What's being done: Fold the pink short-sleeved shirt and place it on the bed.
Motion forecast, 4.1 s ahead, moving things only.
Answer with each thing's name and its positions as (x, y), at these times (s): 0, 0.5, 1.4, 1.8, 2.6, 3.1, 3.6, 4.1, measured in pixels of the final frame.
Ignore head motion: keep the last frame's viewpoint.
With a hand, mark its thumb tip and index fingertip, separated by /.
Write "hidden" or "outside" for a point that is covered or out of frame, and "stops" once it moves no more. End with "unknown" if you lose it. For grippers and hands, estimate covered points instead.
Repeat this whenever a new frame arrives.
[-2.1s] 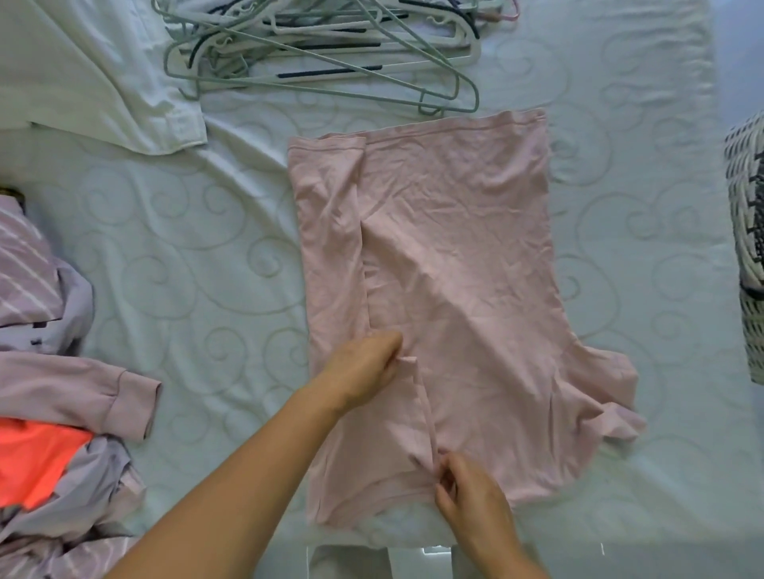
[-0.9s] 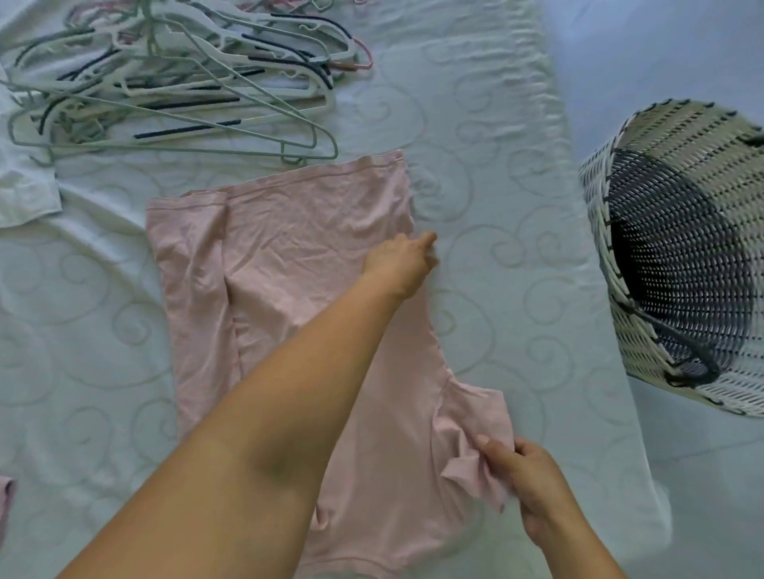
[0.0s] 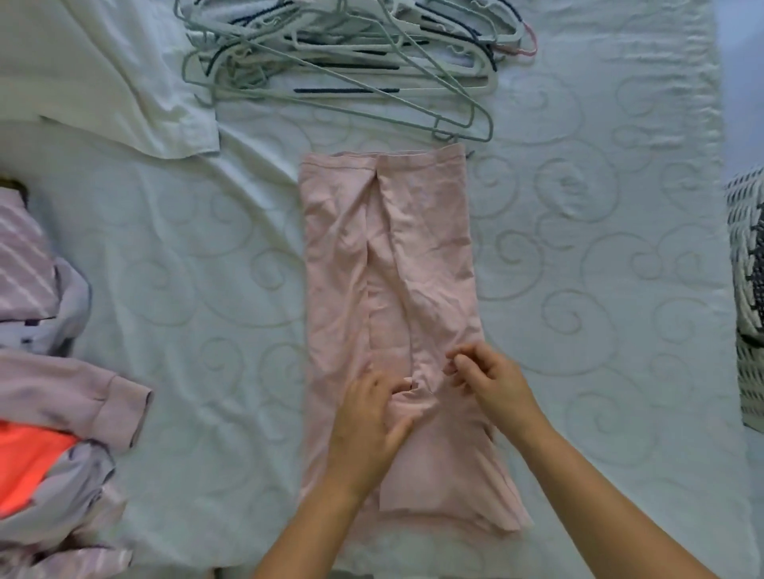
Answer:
pink short-sleeved shirt with bow graphic: (396, 340) (395, 339) (389, 272) (384, 249) (386, 243) (387, 250) (525, 246) outside
left hand: (423, 413)/(418, 386) (377, 407)/(375, 418) (273, 229)/(317, 231) (327, 283)/(304, 292) (301, 181)/(307, 173) (323, 265)/(321, 282) (440, 197)/(462, 206) outside
right hand: (455, 359)/(445, 361) (446, 412)/(430, 408) (473, 204)/(441, 236) (457, 280)/(473, 280) (466, 182)/(476, 181) (444, 251)/(455, 256) (651, 216)/(601, 230) outside

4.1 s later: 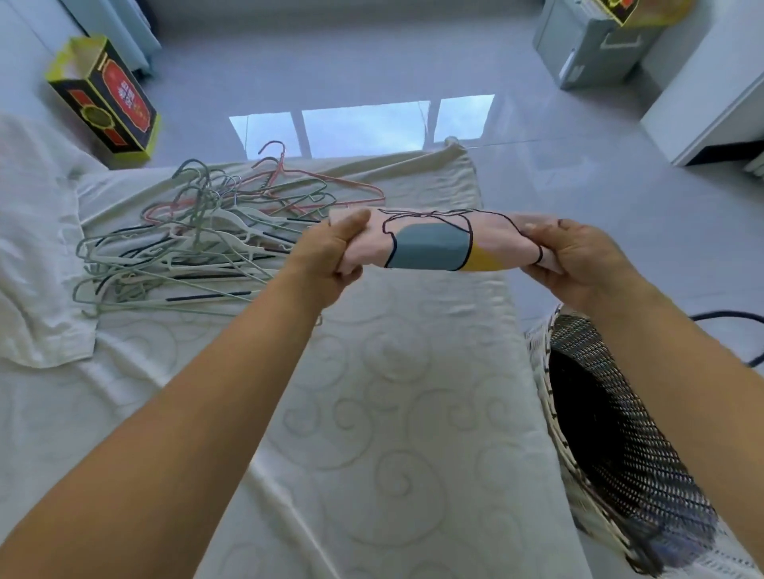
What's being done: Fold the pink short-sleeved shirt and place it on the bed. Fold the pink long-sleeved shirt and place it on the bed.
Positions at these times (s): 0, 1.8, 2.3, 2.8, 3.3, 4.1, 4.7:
pink short-sleeved shirt with bow graphic: (442, 239) hidden hidden (437, 315) stops
left hand: (367, 215)/(368, 221) outside unknown
right hand: (519, 227)/(514, 223) (15, 521)/(70, 521) unknown

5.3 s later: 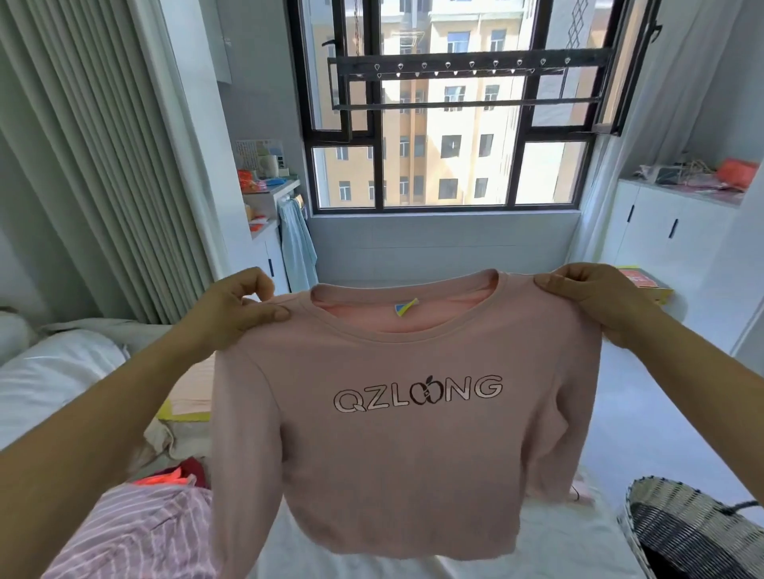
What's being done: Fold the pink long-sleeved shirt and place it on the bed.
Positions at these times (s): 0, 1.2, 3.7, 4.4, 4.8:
pink long-sleeved QZLOONG shirt: (408, 424) (427, 429) outside outside outside
left hand: (290, 309)/(271, 302) (304, 402)/(280, 404) outside (348, 463)/(343, 467) (349, 467)/(338, 471)
right hand: (531, 274)/(535, 290) (510, 292)/(517, 304) outside (481, 467)/(487, 470) (449, 494)/(451, 476)

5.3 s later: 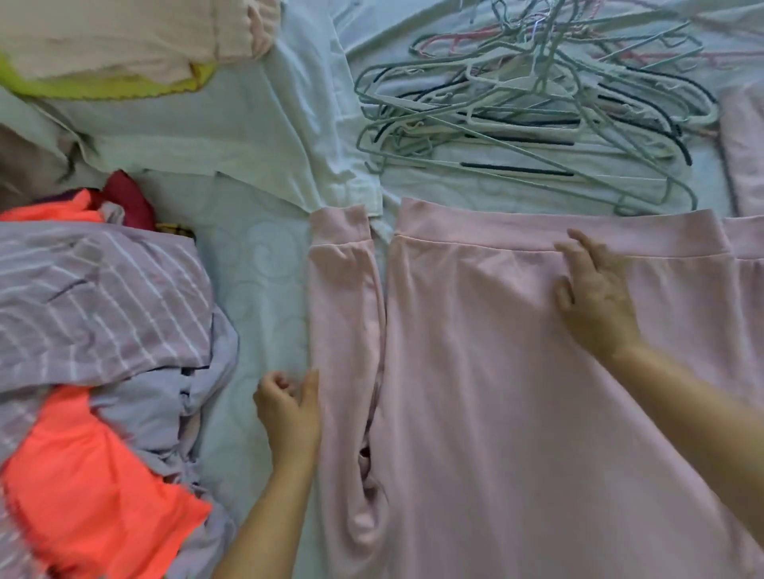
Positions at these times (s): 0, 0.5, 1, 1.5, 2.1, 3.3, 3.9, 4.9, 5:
pink long-sleeved QZLOONG shirt: (555, 436) (520, 481) (600, 492) (613, 442) (625, 463) (624, 452) (635, 464) (626, 437) (628, 431)
left hand: (313, 366)/(289, 375) (330, 534)/(364, 485) (424, 511)/(421, 471) outside/(538, 554) outside/(509, 564) outside (490, 421)/(488, 407) outside outside
right hand: (560, 278)/(557, 249) (401, 222)/(408, 241) (513, 239)/(499, 246) (397, 334)/(412, 356) (589, 216)/(560, 215) (526, 259)/(517, 258) (567, 427)/(532, 393) (559, 458)/(548, 434) (559, 457)/(554, 436)

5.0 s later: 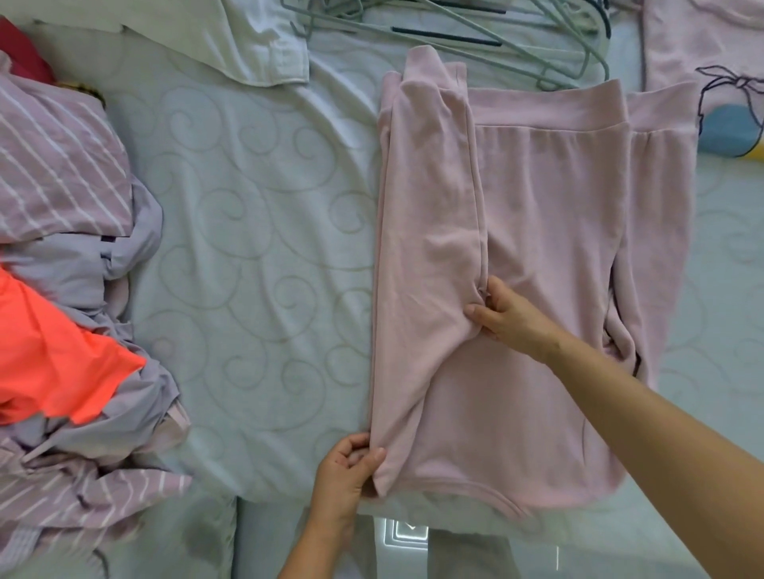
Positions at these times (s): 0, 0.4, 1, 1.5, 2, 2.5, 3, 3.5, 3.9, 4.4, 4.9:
pink long-sleeved QZLOONG shirt: (523, 284) (529, 281) (521, 292) (556, 318) (501, 295) (495, 306) (476, 291) (501, 268) (503, 269) (473, 284) (470, 287)
left hand: (395, 454)/(381, 442) (401, 448)/(366, 434) (465, 341)/(447, 313) (627, 147)/(600, 142) (485, 142)/(509, 138) (543, 225)/(539, 215) (606, 395)/(553, 364) (529, 320)/(492, 283) (527, 295)/(516, 262) (473, 287)/(473, 281) (467, 292)/(465, 272)
right hand: (464, 308)/(463, 295) (473, 305)/(491, 274) (528, 316)/(534, 289) (597, 395)/(621, 387) (549, 443)/(517, 420) (585, 347)/(585, 376) (611, 228)/(614, 231) (591, 168)/(583, 155) (645, 79)/(605, 90) (538, 335)/(541, 325) (517, 443)/(520, 453)

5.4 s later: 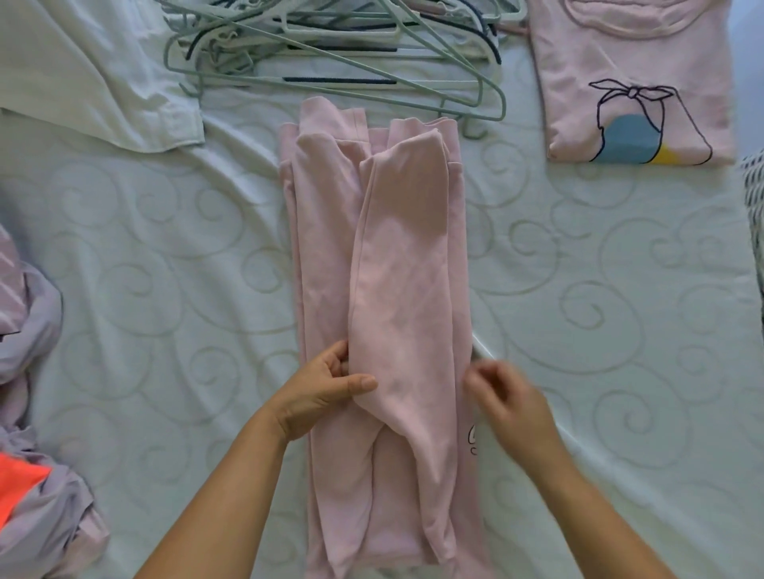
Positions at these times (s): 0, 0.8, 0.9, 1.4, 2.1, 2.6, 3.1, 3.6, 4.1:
pink long-sleeved QZLOONG shirt: (388, 340) (378, 320) (378, 317) (384, 319) (387, 341) (371, 261) (374, 212) (395, 399) (392, 401)
left hand: (384, 387)/(383, 344) (387, 371)/(386, 355) (390, 371)/(386, 359) (374, 361)/(363, 383) (350, 485)/(341, 497) (278, 231)/(316, 236) (316, 251)/(304, 262) (318, 430)/(328, 423) (307, 318)/(299, 327)
right hand: (459, 379)/(464, 388) (421, 120)/(419, 122) (417, 112)/(415, 112) (385, 207)/(388, 170) (440, 502)/(454, 510) (489, 227)/(456, 237) (432, 247)/(453, 246) (461, 440)/(457, 443) (467, 328)/(476, 345)

